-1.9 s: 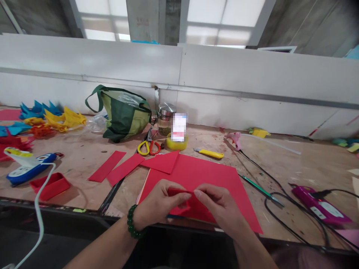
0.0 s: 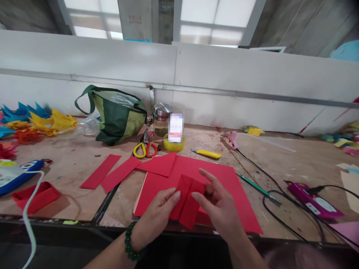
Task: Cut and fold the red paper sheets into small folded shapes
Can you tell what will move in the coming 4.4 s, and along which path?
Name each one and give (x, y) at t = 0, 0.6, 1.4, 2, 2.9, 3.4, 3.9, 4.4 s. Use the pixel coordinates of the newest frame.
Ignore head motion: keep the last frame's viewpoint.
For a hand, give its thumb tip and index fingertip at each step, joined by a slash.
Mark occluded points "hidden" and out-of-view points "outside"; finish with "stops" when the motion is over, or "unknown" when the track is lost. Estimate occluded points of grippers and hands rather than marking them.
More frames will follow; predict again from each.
folded red paper piece: (187, 200) (183, 194) (187, 197) (186, 195) (182, 193) (187, 195) (190, 195) (201, 204)
left hand: (184, 191)/(188, 195) (190, 195)/(190, 190) (181, 193)/(182, 171) (174, 216)/(184, 203) (173, 222)/(183, 203) (175, 223)/(184, 205) (184, 205)/(189, 188) (194, 212)/(210, 184)
right hand: (194, 190)/(198, 170) (190, 192)/(194, 175) (197, 202)/(200, 205) (188, 196)/(195, 169) (187, 199)/(184, 201) (199, 199)/(201, 196) (195, 188)/(194, 194) (211, 200)/(204, 202)

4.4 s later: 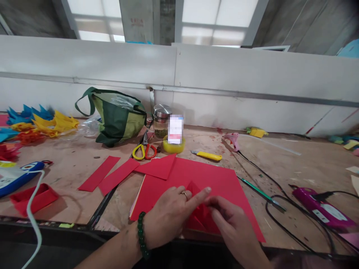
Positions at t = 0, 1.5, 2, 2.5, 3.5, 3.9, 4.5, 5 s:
folded red paper piece: (199, 209) (181, 195) (180, 195) (179, 198) (178, 196) (174, 196) (181, 195) (179, 193)
left hand: (191, 217)/(208, 188) (166, 198)/(167, 201) (169, 204)/(176, 197) (177, 225)/(175, 205) (168, 192)/(166, 191) (164, 189)/(167, 189) (175, 187)/(177, 171) (173, 182)/(177, 171)
right hand: (209, 205)/(202, 207) (194, 197)/(191, 198) (189, 199)/(197, 200) (180, 202)/(192, 175) (182, 200)/(181, 187) (182, 201)/(174, 189) (177, 207)/(178, 194) (188, 199)/(186, 205)

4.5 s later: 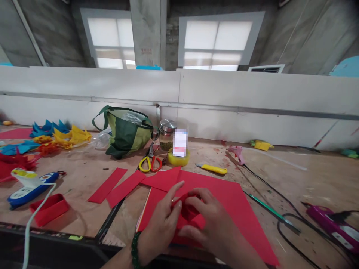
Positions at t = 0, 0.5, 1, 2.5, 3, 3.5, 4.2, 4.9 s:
folded red paper piece: (187, 209) (185, 207) (191, 215) (191, 205) (192, 204) (191, 203) (193, 206) (194, 210)
left hand: (181, 200)/(183, 184) (180, 195)/(183, 184) (171, 241)/(186, 211) (185, 208)/(176, 210) (187, 203)/(187, 192) (186, 199)/(187, 206) (189, 203)/(187, 207) (186, 206)/(184, 211)
right hand: (183, 221)/(184, 208) (195, 214)/(193, 220) (216, 220)/(211, 228) (200, 214)/(202, 216) (196, 205)/(194, 202) (197, 204)/(195, 210) (197, 209)/(196, 211) (197, 210)/(196, 205)

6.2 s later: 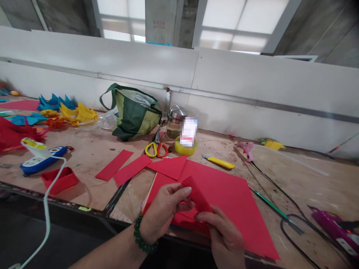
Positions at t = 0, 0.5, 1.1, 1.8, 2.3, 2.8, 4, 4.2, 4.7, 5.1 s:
folded red paper piece: (196, 197) (196, 196) (195, 198) (193, 202) (199, 214) (199, 219) (207, 226) (207, 227) (205, 228) (202, 228)
left hand: (194, 190)/(193, 194) (196, 188)/(196, 195) (195, 189)/(192, 196) (195, 191)/(196, 196) (201, 207)/(198, 206) (199, 209)/(194, 212) (203, 212)/(203, 212) (205, 217)/(201, 213) (204, 216)/(204, 216) (202, 216)/(204, 219)
right hand: (210, 219)/(198, 219) (205, 217)/(196, 219) (205, 222)/(195, 222) (204, 233)/(197, 236) (203, 205)/(199, 211) (202, 210)/(199, 218) (203, 211)/(202, 206) (204, 210)/(204, 205) (206, 214)/(206, 212) (205, 216)/(204, 214)

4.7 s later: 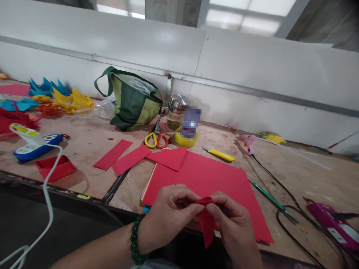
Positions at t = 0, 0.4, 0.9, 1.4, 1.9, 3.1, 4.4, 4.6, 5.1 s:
folded red paper piece: (206, 218) (203, 218) (202, 222) (198, 222) (200, 229) (201, 215) (192, 206) stops
left hand: (205, 207)/(205, 207) (203, 207)/(205, 211) (203, 208)/(203, 210) (202, 207)/(202, 211) (203, 206)/(202, 209) (199, 209)/(195, 223) (187, 182)/(194, 184) (186, 193)/(191, 194) (185, 205)/(194, 198)
right hand: (207, 205)/(207, 203) (207, 208)/(205, 205) (208, 210)/(209, 210) (205, 207)/(205, 209) (203, 199)/(204, 208) (208, 190)/(210, 202) (200, 205)/(200, 210) (201, 205)/(200, 213) (194, 209)/(192, 209)

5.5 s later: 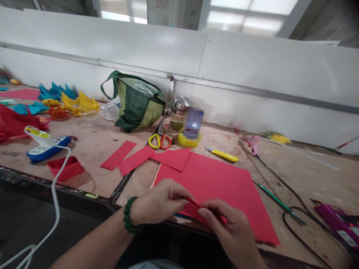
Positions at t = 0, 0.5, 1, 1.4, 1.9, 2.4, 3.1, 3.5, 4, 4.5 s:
folded red paper piece: (195, 207) (201, 207) (202, 211) (202, 214) (204, 210) (197, 207) (197, 210) (197, 208) (198, 212) (200, 212)
left hand: (186, 204)/(200, 211) (205, 205)/(197, 176) (209, 200)/(205, 193) (210, 199)/(207, 196) (219, 225)/(220, 209) (206, 206)/(208, 209) (211, 207)/(205, 214) (209, 210)/(205, 215) (207, 215)/(207, 211) (215, 228)/(206, 217)
right hand: (200, 208)/(199, 211) (203, 204)/(201, 209) (206, 206)/(202, 208) (205, 204)/(202, 207) (214, 215)/(213, 213) (216, 209)/(210, 208) (207, 203)/(204, 210) (200, 210)/(203, 208) (210, 206)/(202, 198) (213, 214)/(210, 215)

